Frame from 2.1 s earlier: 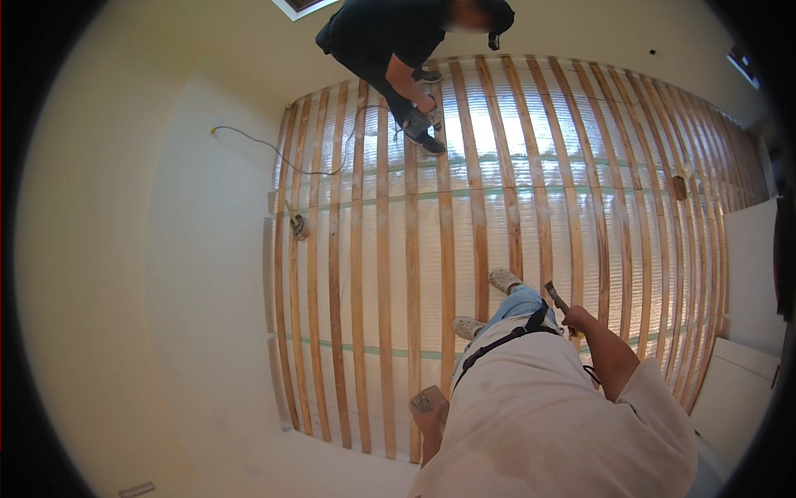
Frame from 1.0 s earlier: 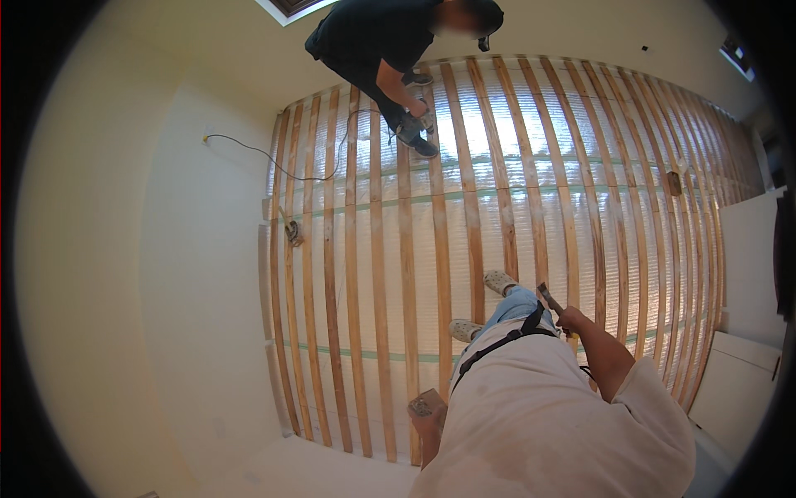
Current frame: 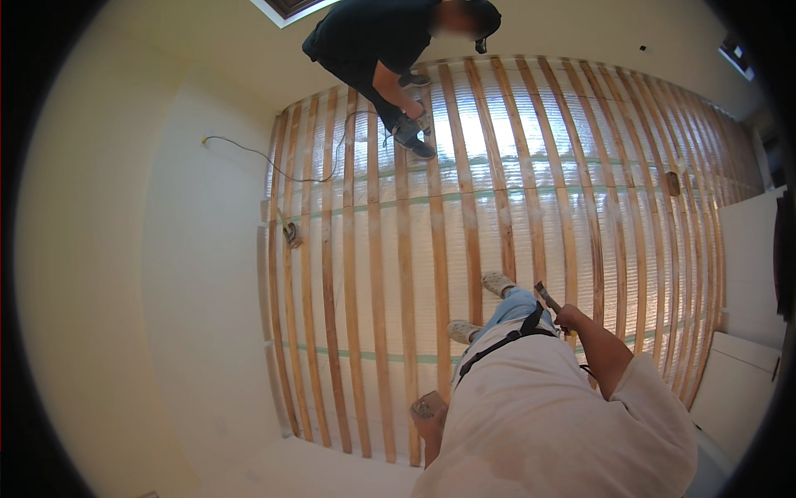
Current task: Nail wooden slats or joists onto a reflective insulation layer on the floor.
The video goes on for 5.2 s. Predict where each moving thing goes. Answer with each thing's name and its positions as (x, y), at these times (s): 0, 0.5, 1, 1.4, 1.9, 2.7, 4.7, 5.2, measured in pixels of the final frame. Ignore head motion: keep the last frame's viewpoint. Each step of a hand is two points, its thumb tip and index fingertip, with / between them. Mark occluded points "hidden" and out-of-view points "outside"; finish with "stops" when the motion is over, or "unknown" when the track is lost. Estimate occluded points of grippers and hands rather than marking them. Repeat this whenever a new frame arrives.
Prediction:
claw hammer with wooden handle: (555, 306) (554, 306) (554, 305) (554, 306) (554, 308) (554, 306) (524, 330) (481, 284)
small cardboard box of nails: (428, 408) (429, 407) (428, 406) (429, 408) (429, 408) (430, 409) (413, 419) (364, 392)
left hand: (446, 409)/(418, 403) (445, 408)/(417, 404) (443, 406)/(416, 402) (446, 409)/(419, 403) (445, 409)/(416, 404) (447, 411)/(418, 407) (424, 420)/(400, 415) unknown
right hand: (555, 323)/(559, 326) (555, 322)/(558, 325) (554, 322)/(558, 324) (555, 324)/(558, 325) (554, 326)/(558, 327) (555, 323)/(559, 324) (529, 346)/(534, 347) (480, 302)/(484, 304)

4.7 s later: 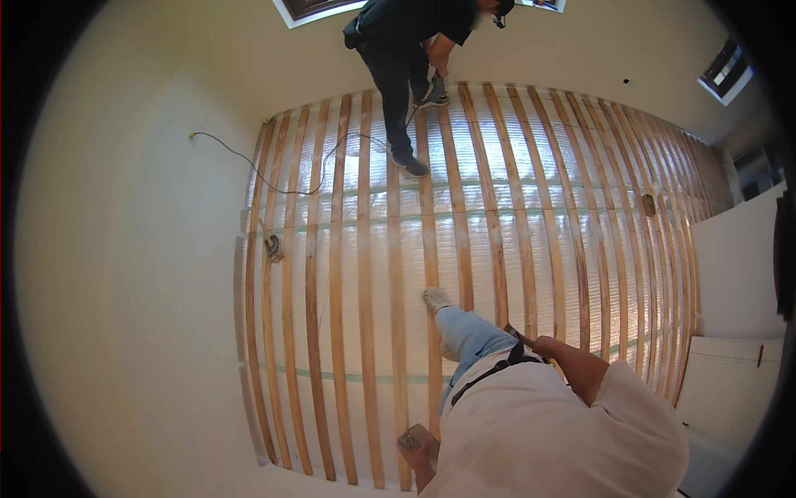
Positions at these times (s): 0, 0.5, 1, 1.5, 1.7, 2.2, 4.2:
claw hammer with wooden handle: (526, 340) (483, 297) (433, 261) (407, 258) (396, 257) (370, 255) (331, 130)
small cardboard box of nails: (417, 441) (357, 414) (302, 382) (257, 350) (239, 324) (231, 313) (235, 175)
right hand: (532, 355)/(537, 356) (484, 313)/(487, 316) (433, 280)/(439, 283) (412, 344)/(415, 347) (403, 346)/(406, 347) (365, 268)/(369, 272) (332, 135)/(337, 133)

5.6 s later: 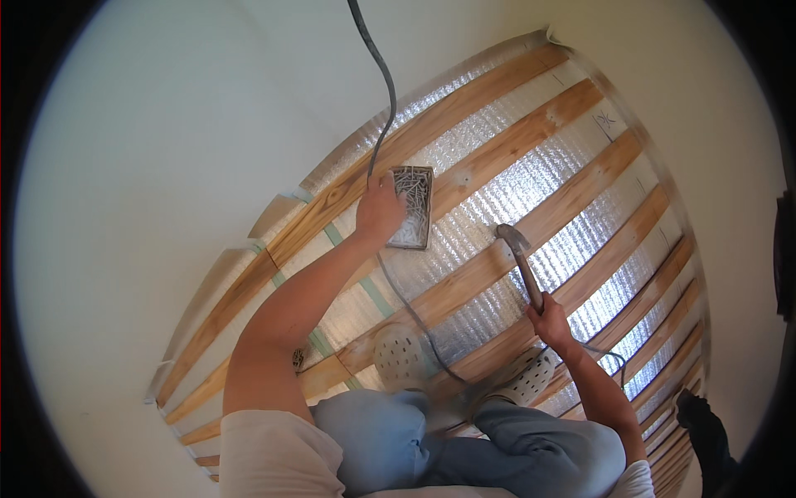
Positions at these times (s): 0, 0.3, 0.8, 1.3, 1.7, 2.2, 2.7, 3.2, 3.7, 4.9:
claw hammer with wooden handle: (524, 264) (518, 265) (527, 256) (540, 255) (527, 262) (525, 266) (522, 268) (520, 268) (518, 271) (509, 241)
white plastic anchor plug: hidden hidden hidden hidden hidden hidden (402, 220) (462, 180) (458, 168) hidden
left hand: (402, 196)/(387, 177) (398, 243)/(401, 237) (411, 231)/(412, 229) (420, 220)/(419, 217) (394, 229)/(398, 224) (395, 222)/(392, 221) (401, 222)/(401, 219) (462, 184)/(456, 181) (460, 180)/(455, 179) (465, 185)/(463, 183)
right hand: (528, 307)/(536, 306) (523, 306)/(531, 307) (533, 297)/(537, 297) (544, 292)/(545, 286) (528, 303)/(536, 303) (528, 305)/(536, 302) (526, 306)/(534, 302) (525, 309)/(533, 305) (523, 311)/(531, 307) (515, 287)/(525, 288)

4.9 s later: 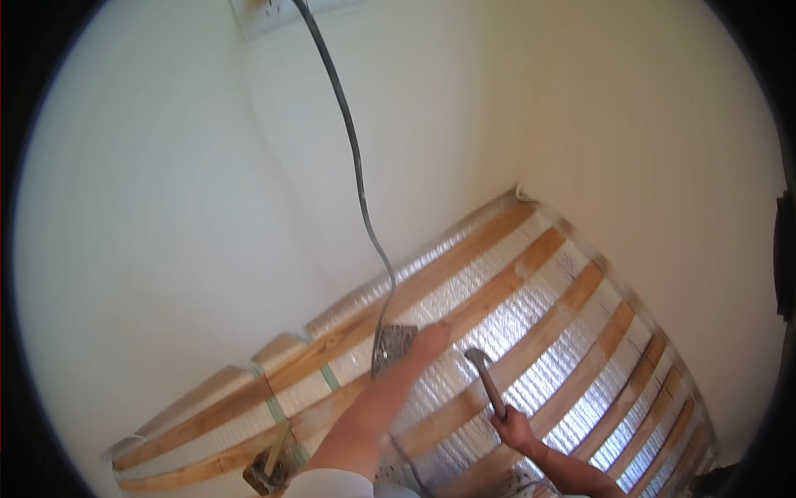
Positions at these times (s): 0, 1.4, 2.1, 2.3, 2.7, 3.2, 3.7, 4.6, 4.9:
claw hammer with wooden handle: (488, 380) (483, 348) (485, 371) (484, 375) (482, 376) (479, 366) (479, 331) (472, 342) (569, 365)
steel nail: hidden hidden (398, 355) (432, 343) (438, 337) stops
left hand: (449, 335)/(447, 333) (435, 366)/(432, 358) (397, 354)/(397, 349) (431, 342)/(430, 337) (441, 326)/(440, 325) (443, 332)/(442, 327) (442, 335)/(441, 330) (439, 389)/(434, 368) (441, 389)/(435, 366)
right hand: (494, 418)/(505, 419) (489, 376)/(497, 387) (491, 401)/(499, 412) (490, 403)/(498, 414) (489, 403)/(496, 413) (487, 396)/(492, 408) (484, 374)/(486, 391) (489, 373)/(495, 382) (512, 380)/(507, 367)

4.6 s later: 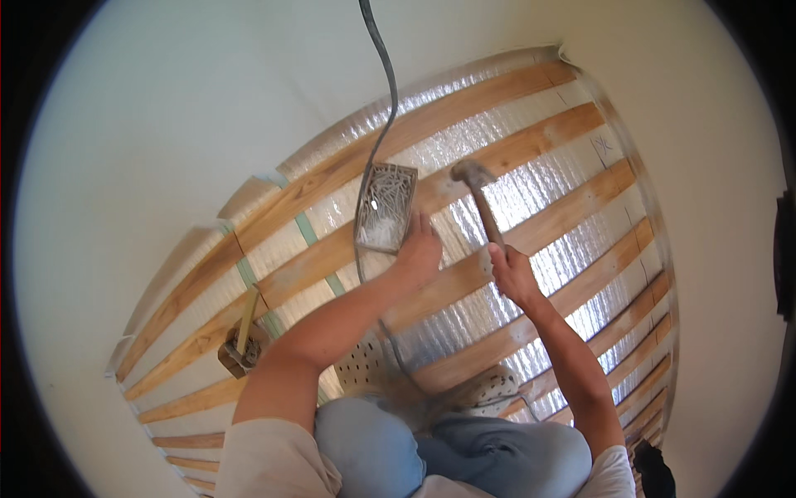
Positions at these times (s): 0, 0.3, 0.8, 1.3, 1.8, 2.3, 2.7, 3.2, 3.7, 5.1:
claw hammer with wooden handle: (483, 205) (602, 278) (486, 214) (486, 195) (508, 208) (517, 246) (517, 248) (523, 292) (515, 310) (512, 297)
left hand: (433, 254)/(430, 227) (435, 255)/(432, 225) (435, 254)/(431, 223) (436, 254)/(430, 221) (436, 255)/(434, 221) (379, 211)/(382, 207) (384, 228)/(383, 224) (461, 265)/(463, 259) (477, 267)/(473, 267) (445, 302)/(460, 286)
right hand: (498, 249)/(500, 260) (533, 274)/(526, 251) (501, 253)/(503, 254) (505, 235)/(504, 250) (510, 245)/(511, 264) (520, 281)/(520, 297) (518, 284)/(519, 298) (521, 330)/(514, 345) (513, 344)/(506, 358) (512, 336)/(515, 340)

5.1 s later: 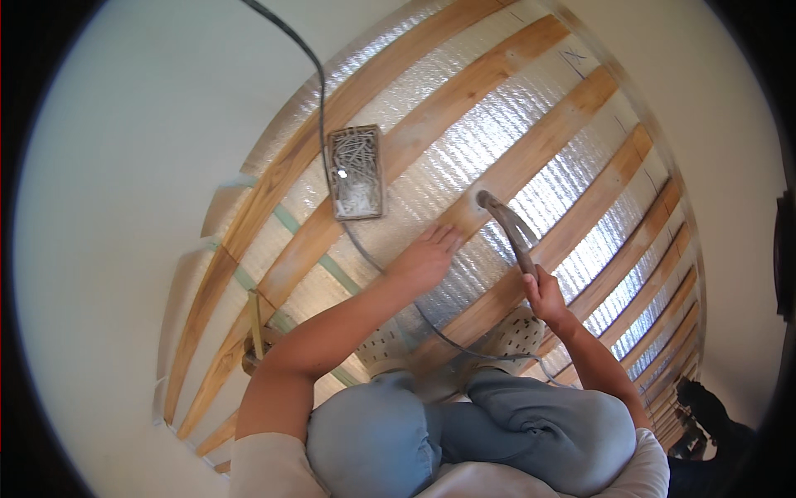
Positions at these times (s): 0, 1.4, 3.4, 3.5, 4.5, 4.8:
claw hammer with wooden handle: (514, 235) (517, 245) (526, 235) (544, 229) (585, 298) (594, 274)
left hand: (445, 257)/(457, 236) (464, 199)/(461, 195) (438, 233)/(427, 225) (437, 233)/(424, 225) (448, 232)/(429, 221) (448, 232)/(429, 220)
right hand: (523, 276)/(528, 280) (528, 284)/(531, 293) (537, 281)/(535, 290) (542, 279)/(535, 289) (557, 300)/(544, 290) (566, 305)/(548, 298)

